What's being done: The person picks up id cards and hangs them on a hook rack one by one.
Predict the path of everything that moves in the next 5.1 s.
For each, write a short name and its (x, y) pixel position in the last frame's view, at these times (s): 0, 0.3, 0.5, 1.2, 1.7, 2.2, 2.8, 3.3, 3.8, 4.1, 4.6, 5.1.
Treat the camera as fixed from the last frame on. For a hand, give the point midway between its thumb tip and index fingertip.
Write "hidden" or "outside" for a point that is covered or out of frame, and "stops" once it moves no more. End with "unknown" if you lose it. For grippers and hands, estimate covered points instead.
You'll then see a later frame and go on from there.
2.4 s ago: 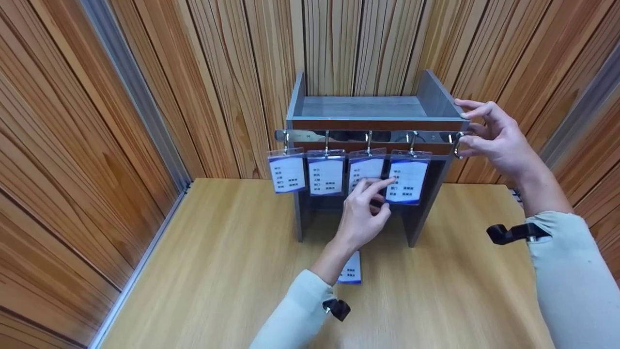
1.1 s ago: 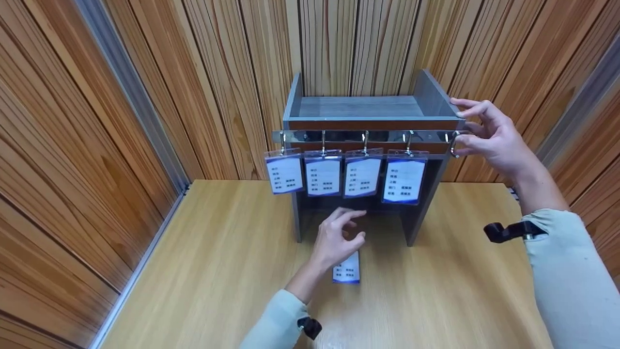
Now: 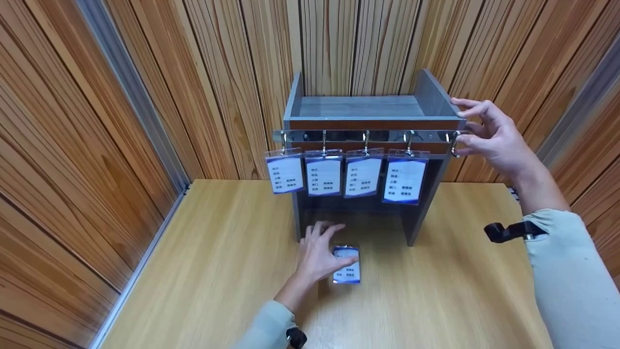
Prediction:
left hand: (355, 242) (355, 246) (355, 248) (356, 255) (355, 258) (355, 259) (355, 262) (356, 259) (355, 261) (354, 261) (356, 261) (357, 255)

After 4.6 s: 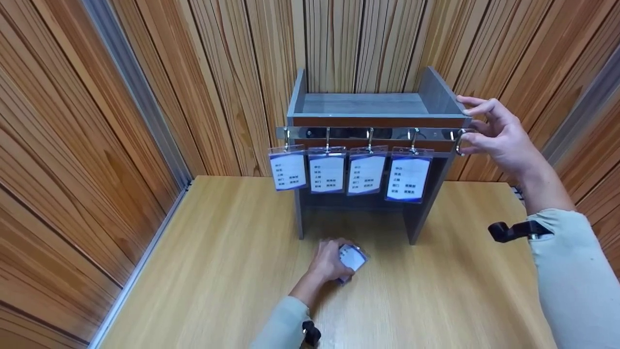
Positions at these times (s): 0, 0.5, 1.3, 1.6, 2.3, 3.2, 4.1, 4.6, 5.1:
white and blue ID card in clear holder: (349, 261) (350, 261) (358, 259) (367, 258) (390, 251) (421, 232) (439, 205) (449, 192) (453, 184)
left hand: (357, 259) (359, 253) (365, 250) (372, 251) (390, 246) (419, 227) (435, 197) (446, 183) (452, 174)

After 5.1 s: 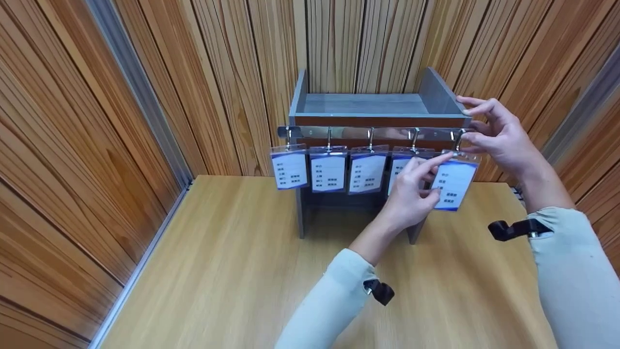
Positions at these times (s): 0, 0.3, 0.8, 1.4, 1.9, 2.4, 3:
left hand: (452, 173) (454, 170) (455, 169) (453, 169) (450, 174) (444, 178) (445, 184)

